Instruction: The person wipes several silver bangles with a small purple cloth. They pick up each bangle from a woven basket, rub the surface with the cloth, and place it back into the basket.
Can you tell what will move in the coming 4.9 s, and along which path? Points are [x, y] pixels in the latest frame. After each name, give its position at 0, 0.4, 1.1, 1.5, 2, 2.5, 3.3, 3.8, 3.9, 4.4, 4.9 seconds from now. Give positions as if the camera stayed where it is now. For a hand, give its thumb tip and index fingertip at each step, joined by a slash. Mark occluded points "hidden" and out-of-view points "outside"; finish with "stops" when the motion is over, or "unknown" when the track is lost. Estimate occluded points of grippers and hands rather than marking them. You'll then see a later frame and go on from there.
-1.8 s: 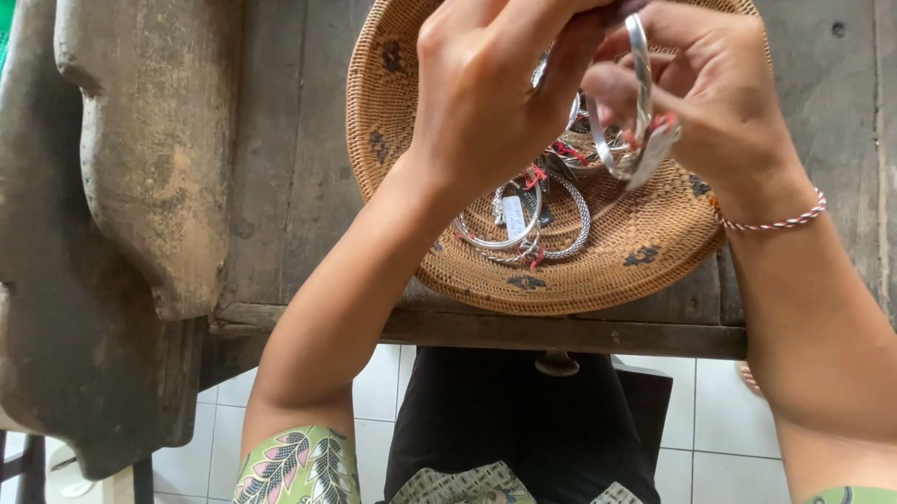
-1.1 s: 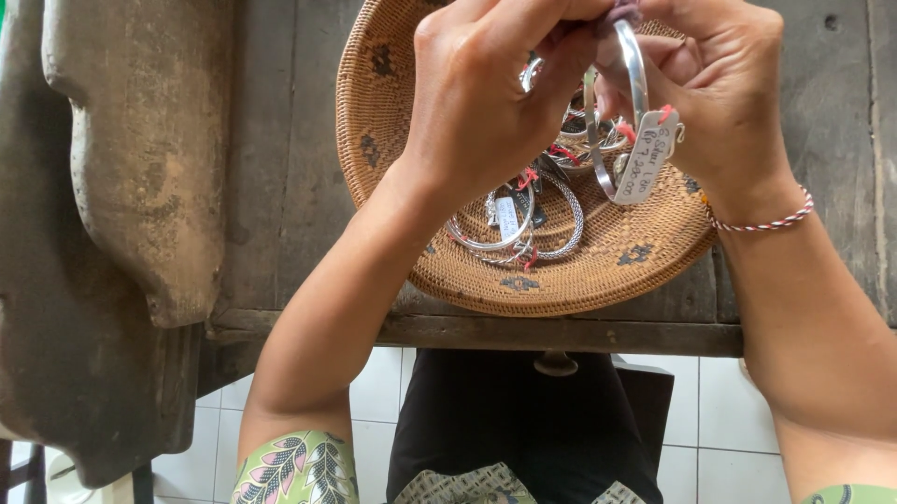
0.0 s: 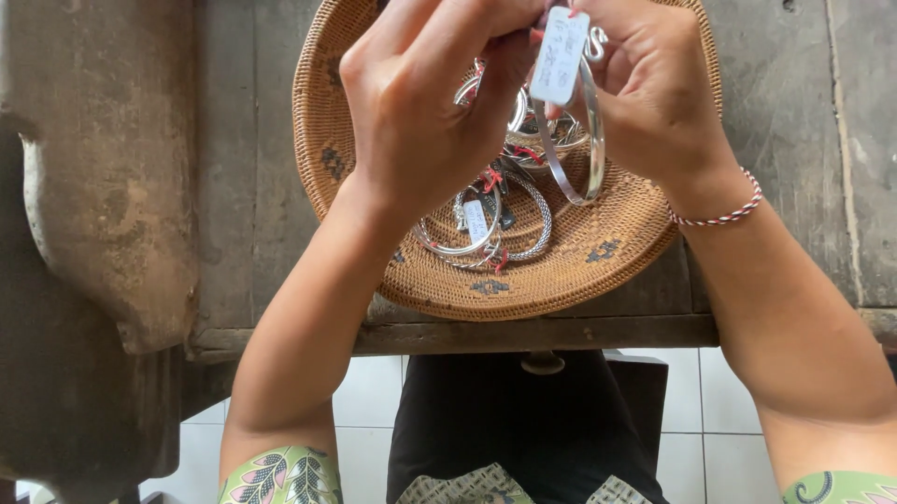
silver bangle with price tag: [572, 115] [574, 121] [580, 113] [576, 106] [560, 92] [561, 57] [530, 75] [524, 69] [523, 69] [538, 70] [508, 43]
small purple cloth: [548, 11] [553, 14] [547, 13] [545, 4] [517, 6] [510, 5] [517, 2] [513, 1] [511, 1] outside outside
left hand: [522, 18]/[540, 24] [525, 24]/[544, 26] [512, 17]/[540, 24] [511, 14]/[535, 17] [511, 13]/[511, 15] outside/[497, 1] outside outside outside [526, 10]/[527, 5] outside
right hand: [522, 57]/[534, 63] [529, 45]/[555, 91] [528, 67]/[556, 109] [527, 58]/[537, 48] [555, 26]/[522, 50] outside/[546, 49] [558, 33]/[532, 48] [541, 53]/[520, 48] [539, 52]/[523, 55] [541, 56]/[528, 68] [542, 73]/[539, 79]

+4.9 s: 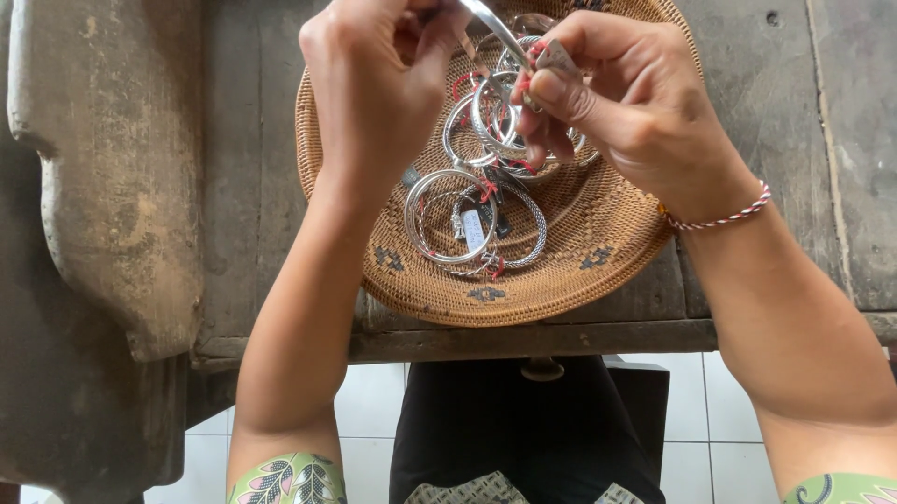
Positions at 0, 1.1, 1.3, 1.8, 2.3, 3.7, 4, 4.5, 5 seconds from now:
silver bangle with price tag: [500, 59] [510, 76] [508, 61] [520, 80] [499, 66] [484, 37] [499, 77] [488, 40] [521, 75]
small purple cloth: [448, 6] [490, 13] [454, 7] [506, 5] [448, 17] outside outside [446, 23] outside
left hand: [461, 7]/[455, 14] [463, 7]/[471, 15] [469, 7]/[450, 38] [491, 12]/[487, 7] [463, 26]/[433, 53] [436, 3]/[417, 36] outside [462, 41]/[439, 66] [494, 2]/[479, 16]
right hand: [532, 87]/[531, 92] [539, 65]/[537, 76] [553, 55]/[540, 84] [533, 63]/[532, 97] [527, 57]/[531, 96] [514, 33]/[509, 56] [507, 62]/[513, 83] [533, 60]/[526, 67] [533, 54]/[532, 80]

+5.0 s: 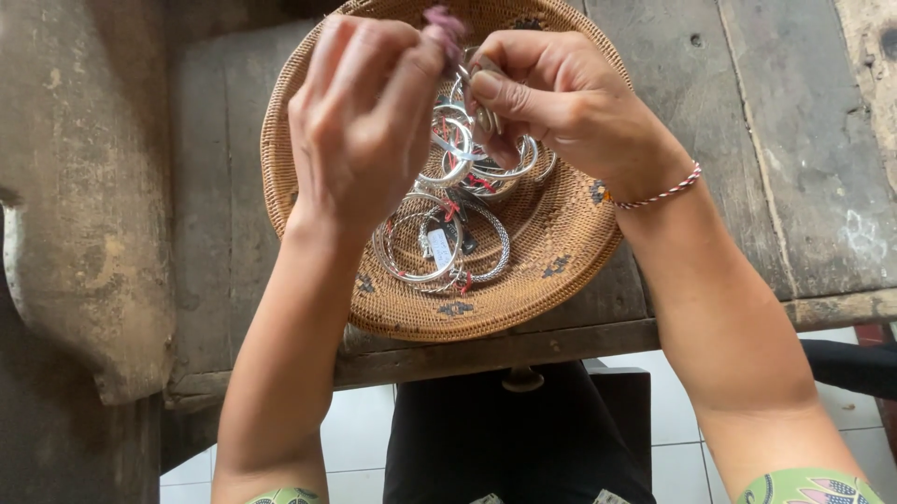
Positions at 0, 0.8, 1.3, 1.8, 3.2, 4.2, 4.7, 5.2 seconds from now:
silver bangle with price tag: [467, 101] [443, 75] [466, 96] [431, 62] [444, 61] [443, 72] [456, 89] [458, 93]
small purple cloth: [444, 31] [390, 32] [448, 44] [410, 69] [418, 71] [412, 62] [414, 15] [411, 27]
left hand: [434, 40]/[423, 52] [406, 39]/[388, 68] [428, 32]/[425, 46] [432, 84]/[409, 99] [443, 86]/[421, 102] [432, 70]/[412, 97] [421, 37]/[401, 56] [416, 39]/[403, 57]
right hand: [474, 82]/[477, 105] [478, 74]/[480, 94] [474, 80]/[475, 100] [479, 90]/[476, 100] [497, 95]/[487, 76] [487, 90]/[480, 95] [488, 99]/[478, 98] [484, 85]/[480, 101]

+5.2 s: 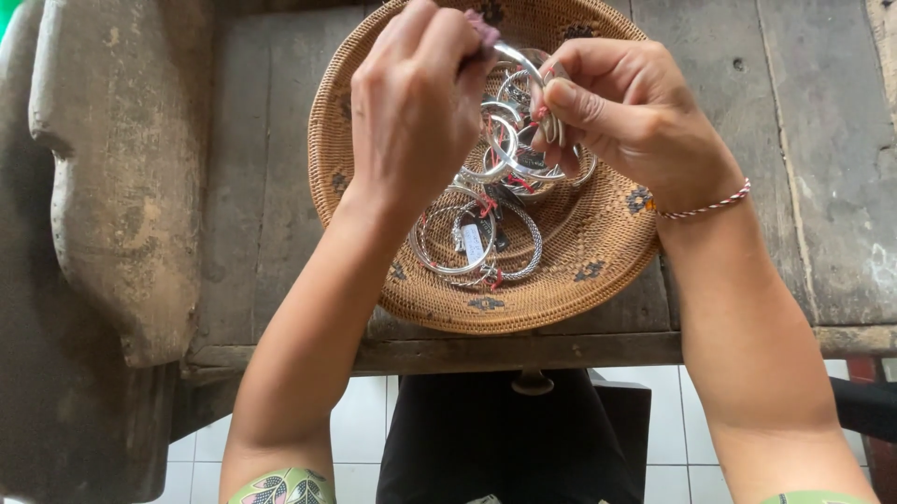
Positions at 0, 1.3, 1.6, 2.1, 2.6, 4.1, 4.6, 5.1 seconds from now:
silver bangle with price tag: [519, 101] [532, 77] [517, 73] [540, 105] [514, 84] [518, 60] [529, 103] [526, 53]
small purple cloth: [481, 32] [479, 37] [482, 76] [531, 46] [470, 35] [485, 73] [509, 29] [485, 53]
left hand: [482, 44]/[469, 60] [497, 51]/[473, 72] [500, 92]/[476, 109] [515, 44]/[507, 68] [481, 40]/[463, 57] [498, 91]/[471, 106] [503, 41]/[492, 56] [496, 73]/[476, 88]
right hand: [548, 95]/[538, 110] [572, 94]/[564, 79] [570, 95]/[562, 77] [550, 89]/[539, 95] [543, 102]/[527, 111] [565, 89]/[550, 94] [543, 98]/[527, 106] [577, 89]/[564, 71]

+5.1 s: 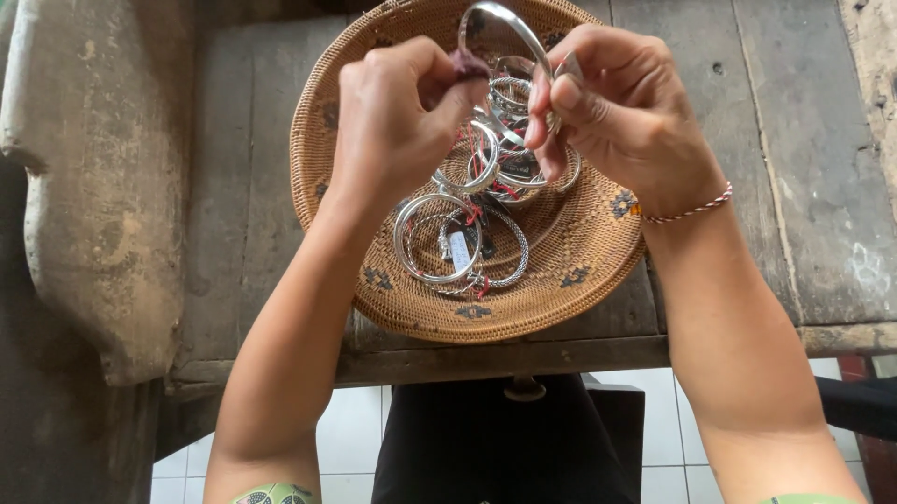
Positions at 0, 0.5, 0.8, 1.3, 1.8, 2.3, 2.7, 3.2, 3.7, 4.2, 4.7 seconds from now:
silver bangle with price tag: [507, 64] [527, 115] [527, 114] [518, 88] [510, 100] [500, 94] [501, 84] [507, 108] [507, 76] [519, 120] [498, 81]
small purple cloth: [468, 64] [516, 65] [510, 67] [471, 65] [473, 49] [456, 50] [460, 62] [485, 45] [473, 83] [501, 52] [461, 65]
left hand: [480, 84]/[461, 98] [478, 59]/[482, 80] [482, 59]/[489, 60] [487, 77]/[460, 101] [470, 48]/[461, 58] [467, 47]/[455, 68] [474, 74]/[453, 97] [467, 51]/[457, 71] [489, 95]/[474, 112] [489, 59]/[475, 83] [483, 85]/[463, 98]
right hand: [558, 99]/[544, 82] [537, 102]/[525, 111] [539, 99]/[524, 104] [567, 98]/[560, 98] [538, 106]/[531, 115] [546, 109]/[533, 98] [546, 100]/[534, 106] [531, 111]/[521, 122] [562, 101]/[553, 82] [526, 110]/[512, 119] [551, 122]/[538, 104]

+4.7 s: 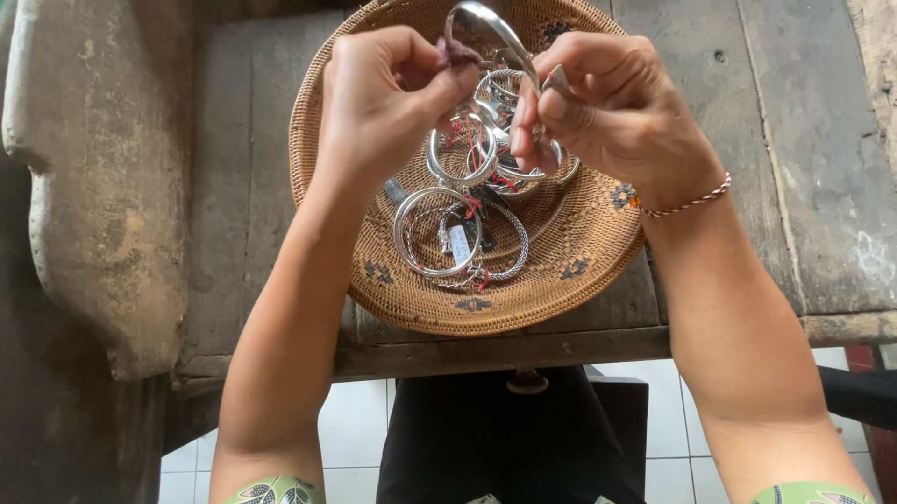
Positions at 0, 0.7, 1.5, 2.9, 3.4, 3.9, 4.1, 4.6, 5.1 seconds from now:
silver bangle with price tag: [493, 67] [513, 108] [501, 72] [523, 116] [496, 60] [497, 93] [512, 114] [499, 52] [490, 52]
small purple cloth: [457, 53] [494, 46] [462, 69] [504, 55] [461, 69] [443, 33] [500, 53] [466, 70] [452, 55]
left hand: [480, 73]/[459, 87] [480, 51]/[465, 81] [481, 85]/[460, 102] [479, 56]/[469, 97] [484, 82]/[463, 105] [462, 45]/[437, 73] [473, 46]/[465, 94] [492, 86]/[465, 109] [474, 65]/[452, 85]
right hand: [547, 108]/[534, 90] [523, 110]/[508, 120] [546, 90]/[532, 105] [525, 100]/[516, 121] [553, 96]/[536, 89] [524, 96]/[510, 114] [519, 101]/[505, 117] [557, 101]/[539, 80] [532, 83]/[518, 91]

